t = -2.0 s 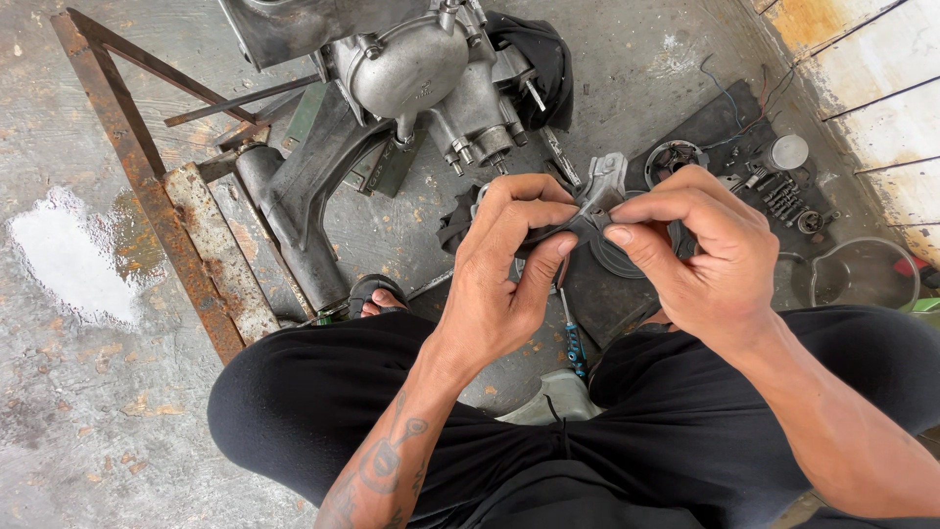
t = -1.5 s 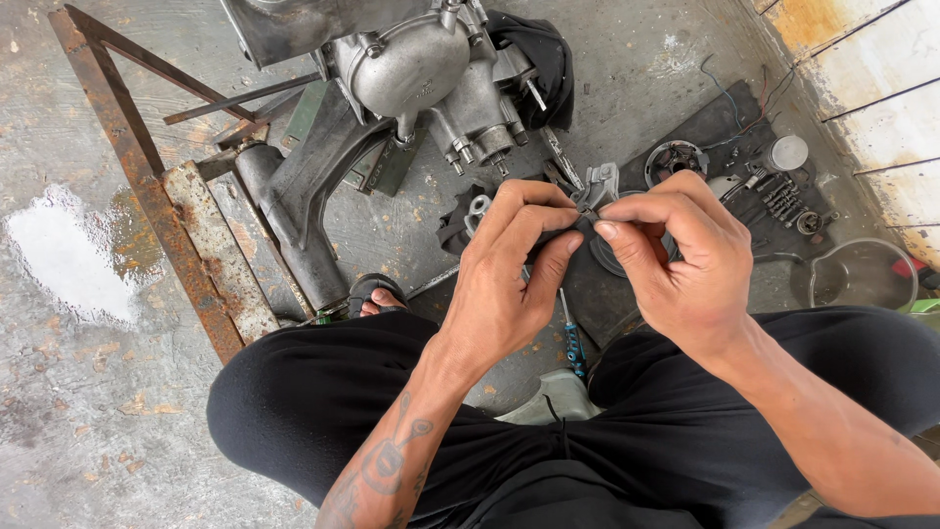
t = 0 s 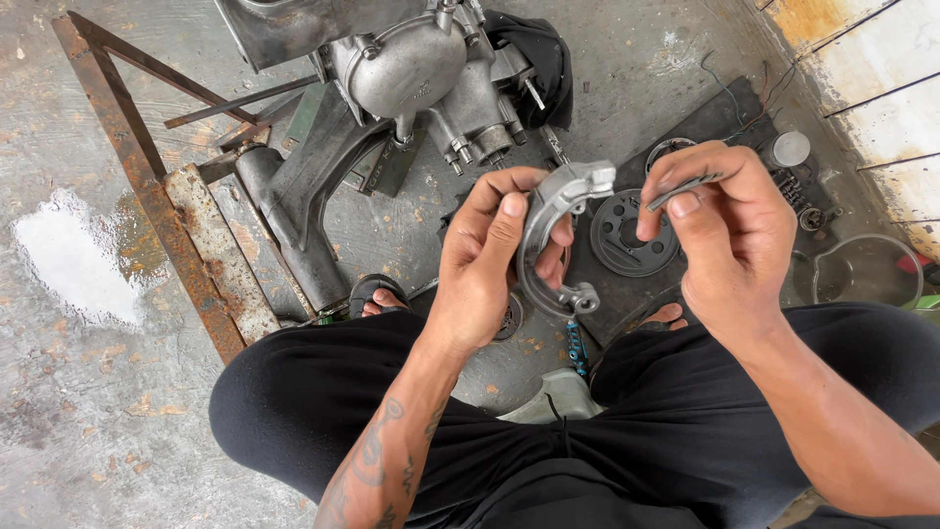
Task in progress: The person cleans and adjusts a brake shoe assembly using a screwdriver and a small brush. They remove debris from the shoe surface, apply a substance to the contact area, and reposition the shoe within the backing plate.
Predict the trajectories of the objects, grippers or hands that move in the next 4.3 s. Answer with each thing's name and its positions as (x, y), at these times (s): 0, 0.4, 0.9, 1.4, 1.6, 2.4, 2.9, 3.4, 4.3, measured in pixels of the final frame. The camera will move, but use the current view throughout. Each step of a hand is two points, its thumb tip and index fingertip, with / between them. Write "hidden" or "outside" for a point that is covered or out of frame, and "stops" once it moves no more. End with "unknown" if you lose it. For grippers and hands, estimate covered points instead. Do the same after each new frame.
curved metal brake shoe: (535, 235) (526, 227) (523, 199) (547, 211) (550, 209) (563, 219) (552, 211) (556, 219) (525, 191)
small folded piece of dark sandpaper: (683, 188) (668, 193) (613, 226) (618, 214) (618, 218) (608, 204) (607, 203) (614, 205) (643, 195)
left hand: (519, 201)/(550, 189) (531, 212)/(546, 169) (545, 225)/(542, 185) (571, 229)/(564, 190) (569, 229)/(567, 187) (586, 245)/(576, 190) (570, 229)/(568, 183) (581, 249)/(570, 196) (533, 211)/(532, 169)
right hand: (677, 190)/(669, 192) (665, 196)/(656, 192) (638, 237)/(603, 232) (607, 207)/(610, 193) (602, 204)/(605, 192) (606, 194)/(614, 190) (597, 193)/(600, 182) (598, 193)/(603, 199) (629, 187)/(635, 184)

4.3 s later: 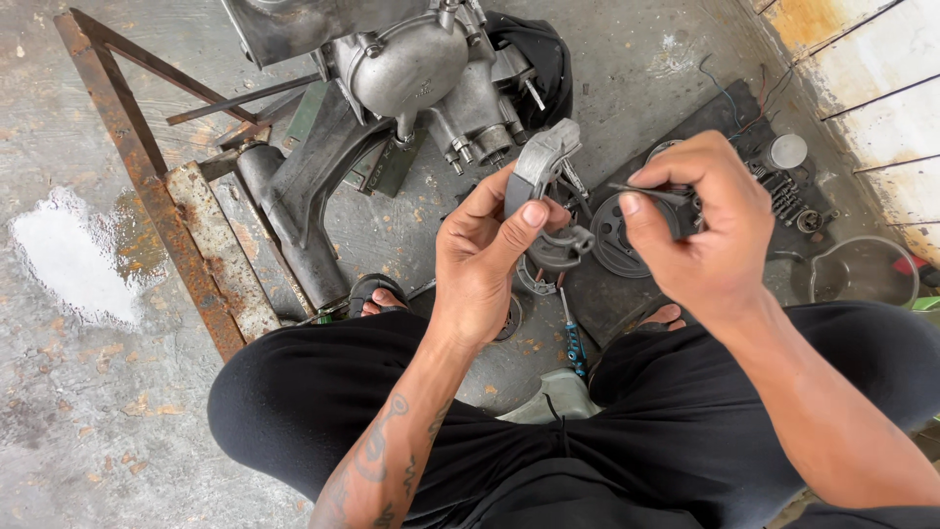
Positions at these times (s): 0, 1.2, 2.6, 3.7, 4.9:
curved metal brake shoe: (529, 188) (568, 219) (556, 206) (578, 242) (535, 238)
small folded piece of dark sandpaper: (646, 191) hidden (615, 200) hidden hidden
blue-handled flat screwdriver: (571, 335) (571, 335) (571, 335) (571, 335) (629, 289)
left hand: (536, 208)/(535, 166) (590, 233)/(581, 182) (574, 223)/(564, 173) (581, 201)/(575, 211) (551, 259)/(541, 213)
right hand: (632, 183)/(638, 180) (589, 200)/(588, 202) (592, 189)/(606, 187) (601, 299)/(611, 299) (601, 292)/(590, 257)

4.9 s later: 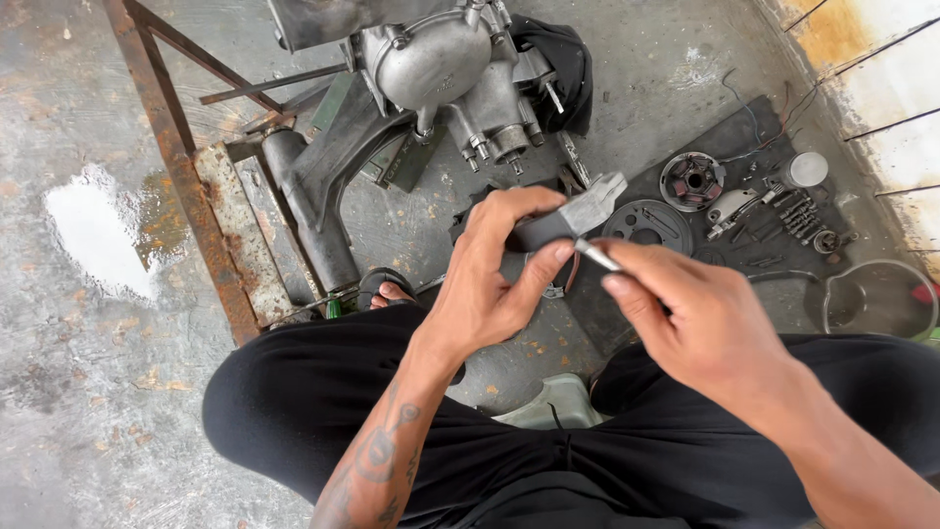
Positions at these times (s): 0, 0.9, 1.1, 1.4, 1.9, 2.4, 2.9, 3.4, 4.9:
curved metal brake shoe: (551, 228) (575, 246) (572, 247) (571, 246) (584, 247) (571, 238) (569, 234) (569, 238) (568, 229)
blue-handled flat screwdriver: (639, 287) (650, 312) (650, 311) (652, 307) (650, 314) (640, 318) (641, 303) (635, 307) (629, 303)
left hand: (565, 249)/(558, 204) (571, 264)/(577, 244) (571, 261)/(579, 241) (580, 265)/(582, 226) (581, 268)/(592, 237) (581, 266)/(585, 242) (569, 259)/(571, 221) (571, 259)/(581, 225) (566, 252)/(576, 221)
right hand: (612, 287)/(603, 252) (608, 296)/(596, 278) (609, 294)/(595, 274) (610, 288)/(601, 279) (608, 292)/(599, 287) (600, 294)/(584, 296) (599, 281)/(584, 269) (596, 287)/(586, 275) (586, 279)/(578, 282)

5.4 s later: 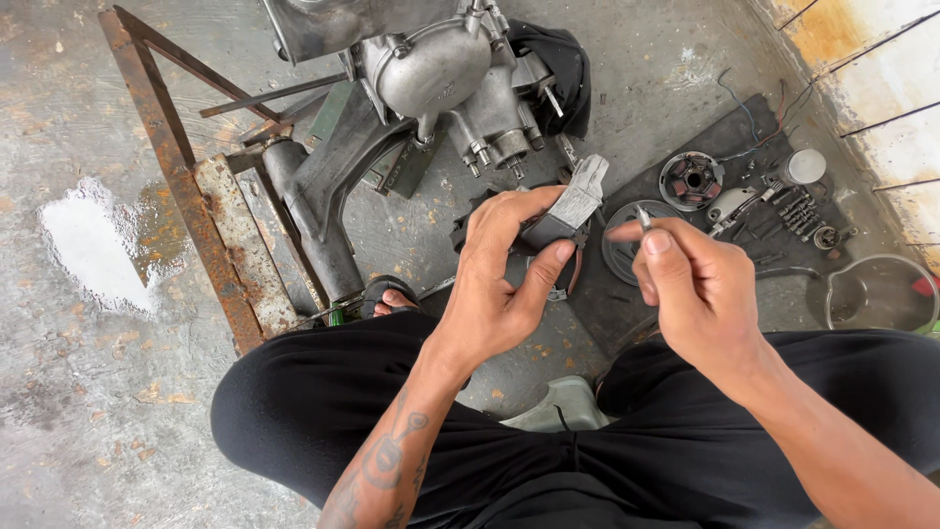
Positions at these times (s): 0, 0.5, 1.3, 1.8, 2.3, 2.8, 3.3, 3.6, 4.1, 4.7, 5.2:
curved metal brake shoe: (555, 223) (553, 235) (519, 208) (542, 207) (562, 221) (561, 223) (550, 219) (550, 220) (549, 222) (506, 197) (500, 200)
blue-handled flat screwdriver: (664, 267) (664, 232) (620, 212) (645, 213) (668, 227) (656, 235) (640, 259) (637, 263) (639, 266) (656, 240) (627, 249)
left hand: (565, 247)/(557, 196) (536, 233)/(557, 223) (536, 225)/(507, 177) (549, 224)/(544, 185) (577, 247)/(580, 192) (570, 252)/(553, 212) (550, 236)/(548, 213) (551, 238)/(544, 222) (547, 236)/(544, 234) (490, 194)/(505, 178) (477, 187)/(485, 169)
right hand: (655, 233)/(614, 241) (620, 221)/(624, 156) (573, 162)/(557, 164) (604, 188)/(586, 182) (630, 193)/(607, 190) (663, 179)/(625, 175) (600, 239)/(599, 238) (595, 248)/(587, 234) (599, 252)/(596, 246) (627, 217)/(607, 223) (574, 255)/(570, 213)

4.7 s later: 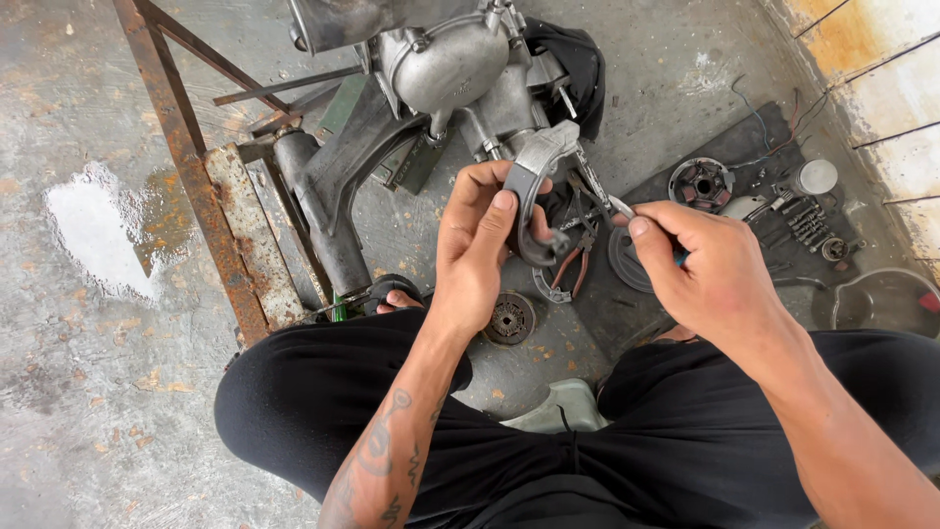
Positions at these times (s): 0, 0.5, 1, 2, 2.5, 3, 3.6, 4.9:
curved metal brake shoe: (523, 198) (516, 202) (514, 187) (491, 186) (473, 187) (462, 193) (451, 194) (447, 188)
blue-handled flat screwdriver: (671, 247) (641, 255) (646, 255) (571, 298) (567, 304) (560, 323) (544, 345) (547, 321)
left hand: (507, 195)/(522, 179) (493, 188)/(501, 169) (483, 186)/(505, 181) (465, 168)/(500, 174) (450, 163)/(494, 187) (417, 164)/(480, 198) (390, 168)/(466, 212) (402, 169)/(449, 228)
right hand: (642, 223)/(621, 229) (587, 259)/(585, 217) (589, 254)/(592, 211) (528, 289)/(559, 312) (533, 281)/(510, 249) (519, 309)/(511, 286) (505, 315)/(497, 290) (510, 301)/(506, 285)

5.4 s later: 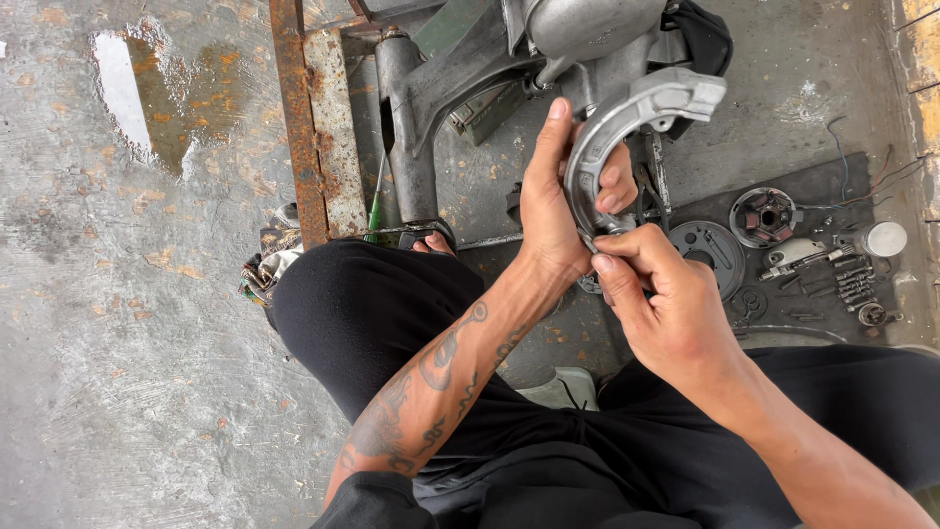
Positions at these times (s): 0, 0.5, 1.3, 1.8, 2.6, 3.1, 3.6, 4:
curved metal brake shoe: (599, 135) (610, 130) (612, 121) (610, 120) (585, 128) (673, 89) (602, 150) (580, 146)
blue-handled flat screwdriver: (637, 297) (647, 319) (648, 323) (643, 317) (701, 285) (737, 275) (711, 291) (680, 290)
left hand: (564, 103)/(601, 164) (555, 109)/(604, 136) (552, 121)/(597, 127) (551, 122)/(595, 129) (539, 115)/(586, 123) (684, 172)/(645, 71) (555, 95)/(630, 113) (550, 104)/(593, 101)
right hand: (602, 266)/(599, 255) (610, 249)/(598, 240) (612, 239)/(605, 233) (609, 238)/(602, 226) (666, 226)/(670, 189) (719, 195)/(713, 231) (682, 232)/(661, 236) (646, 228)/(630, 223)

